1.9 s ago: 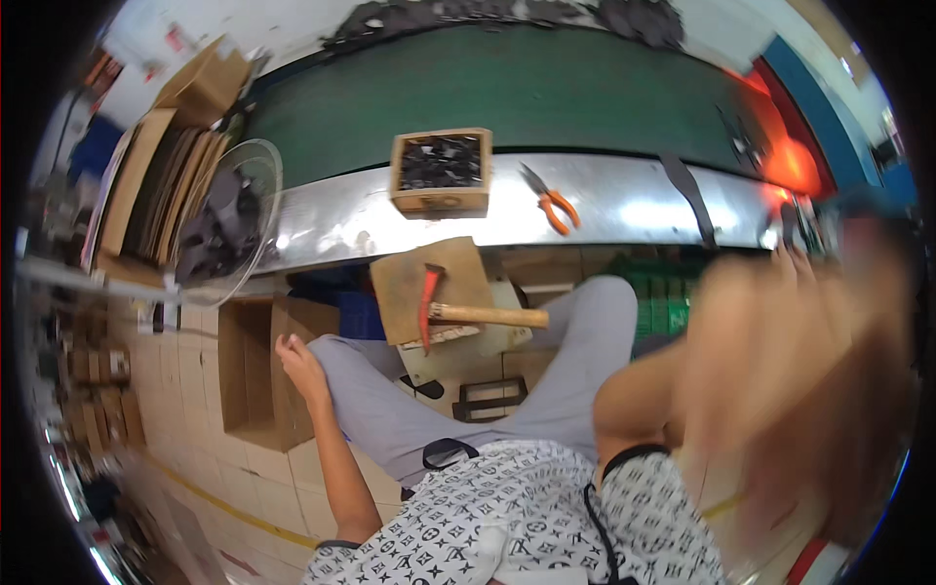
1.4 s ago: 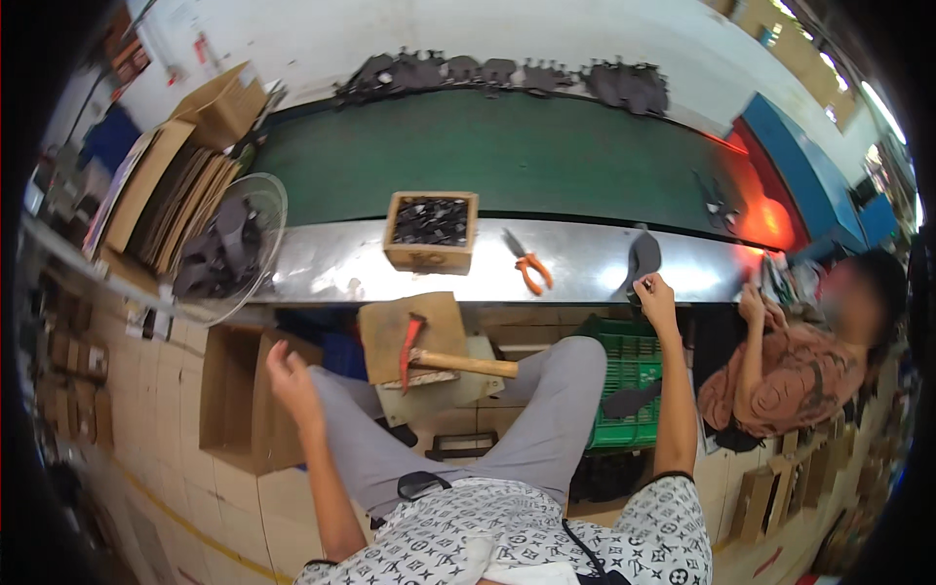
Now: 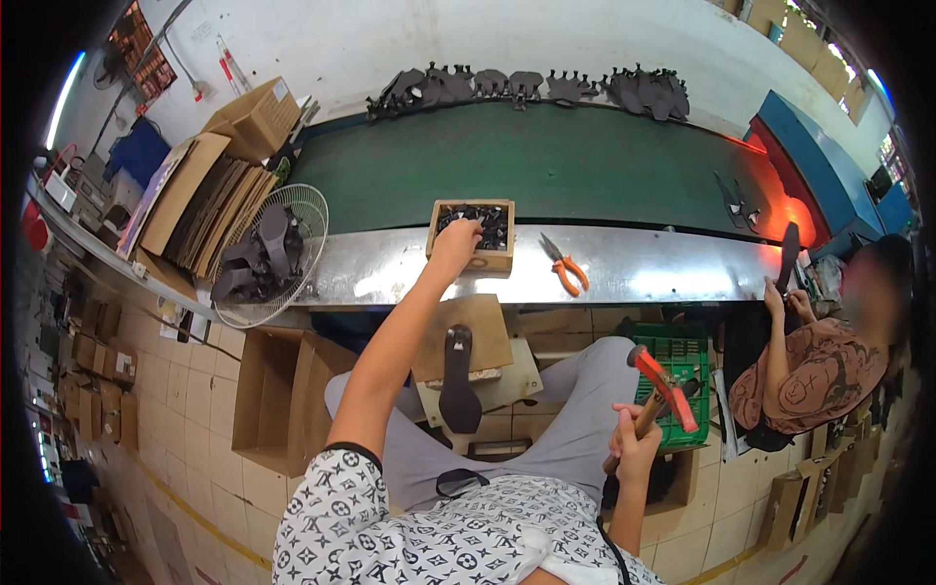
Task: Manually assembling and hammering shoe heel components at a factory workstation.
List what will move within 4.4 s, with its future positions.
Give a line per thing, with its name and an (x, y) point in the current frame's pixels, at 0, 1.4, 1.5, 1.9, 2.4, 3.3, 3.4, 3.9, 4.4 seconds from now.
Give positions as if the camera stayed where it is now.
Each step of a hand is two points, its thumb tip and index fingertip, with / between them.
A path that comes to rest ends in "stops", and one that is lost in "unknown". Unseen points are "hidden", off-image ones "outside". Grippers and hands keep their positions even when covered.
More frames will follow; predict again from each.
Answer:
red-headed hammer with wooden handle: (654, 405) (510, 400) (510, 401) (527, 395) (547, 393) stops
small black heel tip: hidden (341, 447) (345, 454) (336, 477) (348, 466) (354, 450) (356, 448) (358, 440) (359, 440)
left hand: (478, 234)/(477, 230) (335, 453)/(332, 448) (339, 458)/(337, 454) (330, 483)/(328, 479) (342, 468)/(340, 464) (349, 451)/(347, 447) (351, 448)/(348, 444) (353, 440)/(350, 435) (355, 440)/(353, 436)
right hand: (623, 411)/(617, 410) (492, 395)/(492, 394) (492, 394)/(492, 393) (513, 391)/(509, 389) (533, 387)/(527, 386) stops

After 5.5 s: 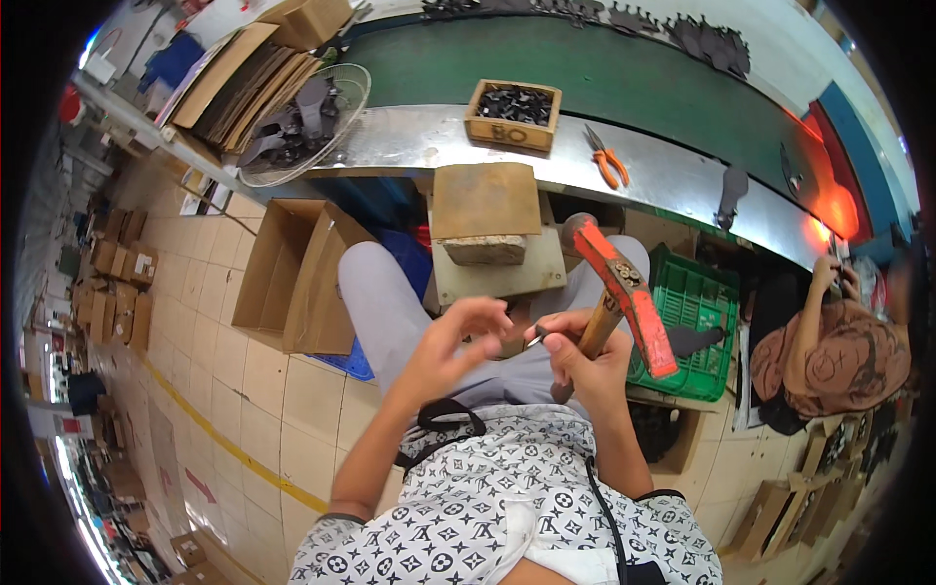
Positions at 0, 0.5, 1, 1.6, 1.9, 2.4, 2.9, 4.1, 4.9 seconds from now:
red-headed hammer with wooden handle: (605, 314) (619, 369) (615, 364) (636, 358) (661, 356) (554, 183) (508, 148) (499, 180) (532, 181)
dark gray high-heel shoe sole: hidden hidden hidden (547, 323) (500, 215) (485, 224) stops
small black heel tip: (537, 338) (587, 370) (579, 364) (603, 357) (624, 345) (525, 186) (499, 164) (489, 184) (488, 186)
left hand: (495, 342)/(499, 322) (481, 326)/(480, 314) (479, 325)/(474, 318) (523, 332)/(526, 323) (440, 250)/(458, 238) (482, 266)/(486, 274) (499, 176)/(494, 160) (486, 194)/(484, 182) (492, 216)/(478, 173)
right hand: (548, 338)/(547, 328) (597, 369)/(590, 369) (590, 364)/(582, 361) (614, 352)/(606, 358) (633, 347)/(628, 350) (528, 195)/(530, 191) (505, 168)/(507, 163) (505, 190)/(513, 178) (500, 185)/(508, 169)

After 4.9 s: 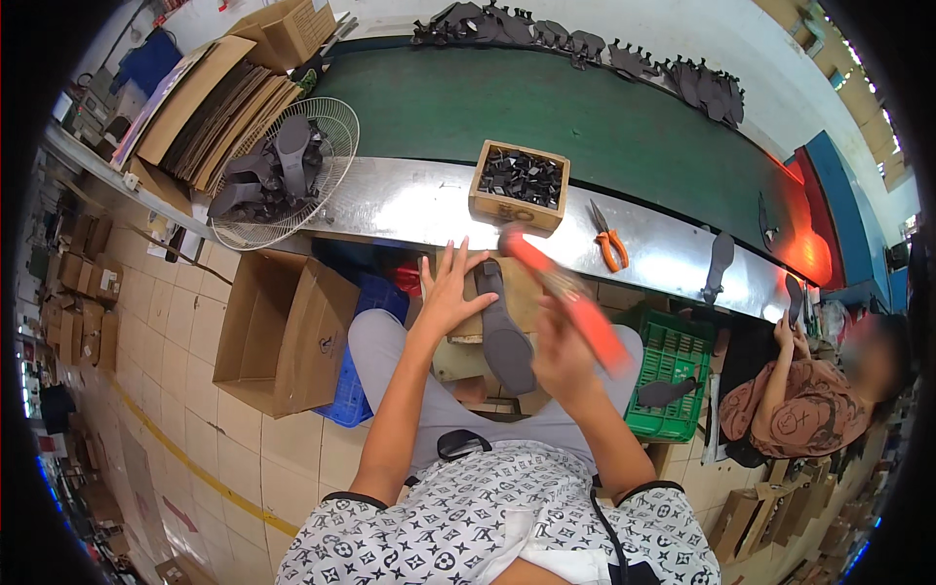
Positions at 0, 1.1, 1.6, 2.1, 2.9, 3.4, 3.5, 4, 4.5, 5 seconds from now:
red-headed hammer with wooden handle: (559, 310) (502, 306) stops
dark gray high-heel shoe sole: (500, 328) (511, 458) (541, 492) (563, 490) (568, 496) (556, 498) (547, 505) (541, 538) (531, 547) (529, 503)
small black heel tip: (490, 268) hidden (566, 428) (581, 429) (587, 437) (579, 439) (587, 454) (609, 505) (600, 512) (593, 444)
left hand: (495, 301)/(480, 252) (528, 420)/(513, 427) (565, 452)/(575, 472) (579, 452)/(583, 469) (582, 460)/(590, 481) (575, 460)/(582, 484) (577, 468)/(581, 493) (591, 521)/(589, 549) (581, 524)/(573, 557) (581, 468)/(587, 485)
right hand: (527, 314)/(535, 294) (503, 318)/(496, 292) (609, 418)/(541, 434) (617, 409)/(557, 436) (624, 423)/(567, 441) (623, 439)/(562, 436) (616, 455)/(575, 436) (609, 525)/(601, 486) (601, 530)/(596, 492) (603, 473)/(590, 406)

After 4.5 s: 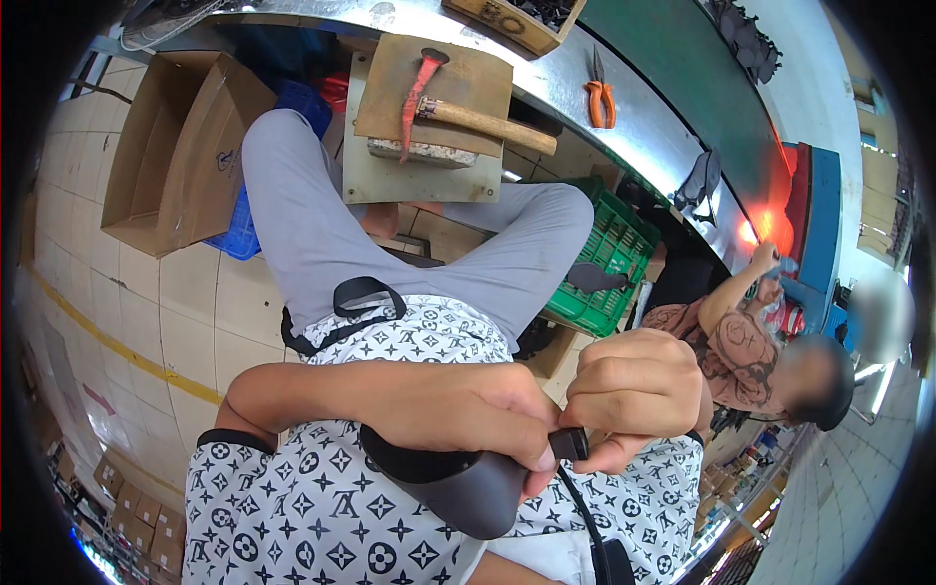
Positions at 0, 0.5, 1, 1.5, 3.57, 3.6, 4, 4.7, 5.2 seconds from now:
red-headed hammer with wooden handle: (458, 117) (458, 117) (458, 117) (458, 117) (700, 217) (705, 213) (764, 250) (693, 185) (539, 54)
dark gray high-heel shoe sole: (468, 483) (470, 413) hidden hidden hidden hidden hidden hidden hidden
dark gray high-heel shoe sole: (708, 184) (708, 184) (708, 184) (743, 161) (492, 154) (492, 154) (492, 154) (492, 154) (422, 121)
small black heel tip: (575, 443) (576, 333) hidden hidden hidden hidden hidden hidden hidden
small black heel tip: hidden hidden hidden hidden (568, 80) (583, 98) (593, 157) (553, 150) (438, 42)
left hand: (554, 464)/(529, 502) (568, 374)/(560, 395) unknown
right hand: (570, 467)/(569, 408) (574, 376)/(571, 272) (689, 217)/(685, 217) (740, 161)/(747, 161) (630, 181)/(601, 174) (636, 172)/(606, 162) (636, 210)/(618, 171) (553, 174)/(568, 157) (488, 79)/(490, 66)

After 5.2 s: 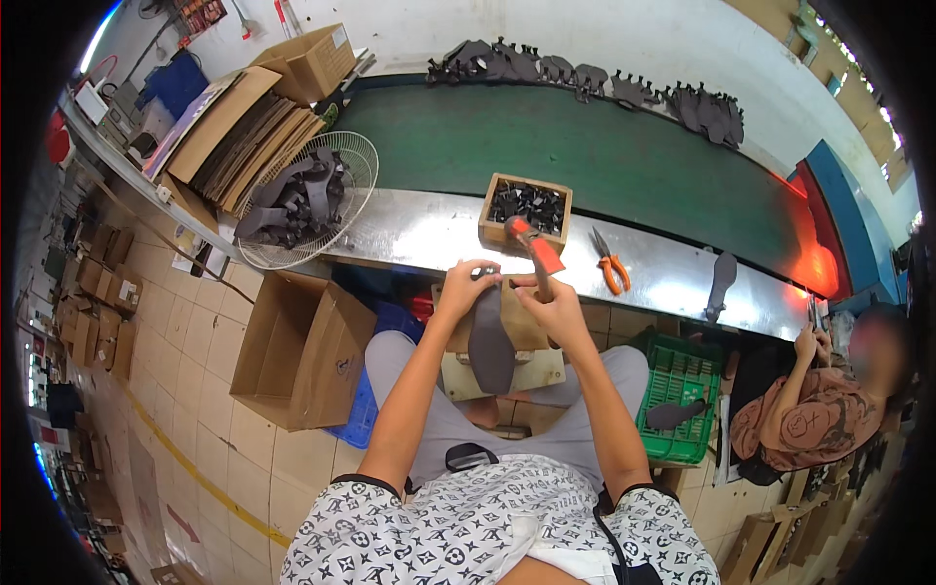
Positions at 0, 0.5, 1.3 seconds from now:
red-headed hammer with wooden handle: (541, 272) (507, 284) (529, 313)
dark gray high-heel shoe sole: (490, 333) (503, 356) (505, 355)
small black heel tip: (484, 272) (488, 296) (497, 298)
left hand: (500, 278)/(496, 272) (499, 304)/(494, 292) (492, 304)/(496, 295)
right hand: (520, 297)/(520, 286) (507, 300)/(506, 285) (531, 330)/(535, 313)

